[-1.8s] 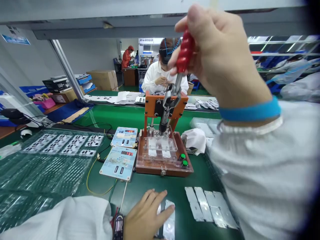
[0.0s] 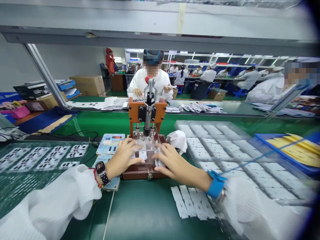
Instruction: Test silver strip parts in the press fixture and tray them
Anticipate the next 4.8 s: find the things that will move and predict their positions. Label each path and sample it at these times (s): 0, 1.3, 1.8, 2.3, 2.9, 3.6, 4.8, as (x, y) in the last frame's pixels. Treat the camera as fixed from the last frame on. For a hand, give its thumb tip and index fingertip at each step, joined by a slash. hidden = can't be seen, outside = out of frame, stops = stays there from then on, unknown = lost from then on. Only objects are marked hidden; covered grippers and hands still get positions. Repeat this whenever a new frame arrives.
silver strip part: (158, 160) (233, 141) (230, 140) (228, 139) (226, 129) hidden hidden
silver strip part: (160, 160) (235, 143) (232, 143) (230, 142) (227, 141) hidden hidden
silver strip part: (133, 154) hidden hidden hidden hidden (139, 154) (138, 153)
silver strip part: (143, 154) (152, 154) stops
left hand: (144, 161)/(144, 148) (151, 161)/(152, 150) unknown
right hand: (155, 168)/(153, 160) (224, 138)/(229, 143) (222, 137)/(227, 138) (219, 136)/(226, 138) (224, 129)/(229, 129) (166, 163)/(160, 159) (170, 93)/(169, 87)

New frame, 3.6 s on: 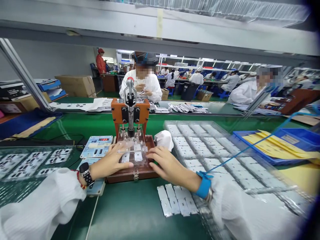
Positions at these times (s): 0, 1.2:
left hand: (134, 163)/(135, 146) (121, 156)/(126, 145)
right hand: (151, 163)/(146, 160) (151, 94)/(151, 88)

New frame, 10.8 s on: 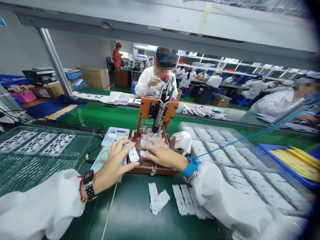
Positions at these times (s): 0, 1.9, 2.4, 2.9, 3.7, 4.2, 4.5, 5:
red-handled press lever: (165, 77) (165, 77) (165, 77) (165, 77) (165, 77) (165, 76) (182, 56) (169, 124)
silver strip part: (145, 150) hidden (253, 154) (253, 153) hidden hidden hidden hidden
silver strip part: (126, 153) hidden hidden (146, 149) stops
silver strip part: (133, 153) hidden (157, 150) stops

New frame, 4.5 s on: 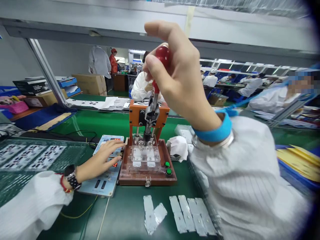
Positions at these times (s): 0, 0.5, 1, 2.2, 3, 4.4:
red-handled press lever: (160, 63) (155, 135) (154, 135) (152, 139) stops
left hand: (120, 156)/(125, 146) (111, 183)/(118, 149) (102, 185)/(112, 150) (61, 145)/(57, 146) (60, 148)/(60, 145) (53, 152)/(51, 151)
right hand: (147, 58)/(142, 32) (148, 135)/(142, 143) (149, 139)/(138, 142) (145, 133)/(139, 137) stops

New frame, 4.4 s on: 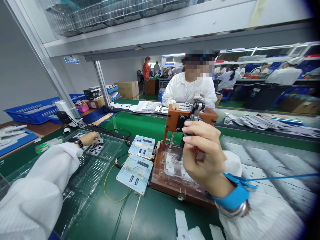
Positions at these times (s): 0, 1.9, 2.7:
red-handled press lever: (198, 149) (196, 143) (215, 67)
small stack of silver strips: (96, 145) (138, 192) (165, 232)
left hand: (101, 142)/(100, 141) (131, 186)/(133, 179) outside/(164, 202)
right hand: (187, 141)/(183, 143) (192, 143)/(185, 144) (215, 54)/(220, 47)

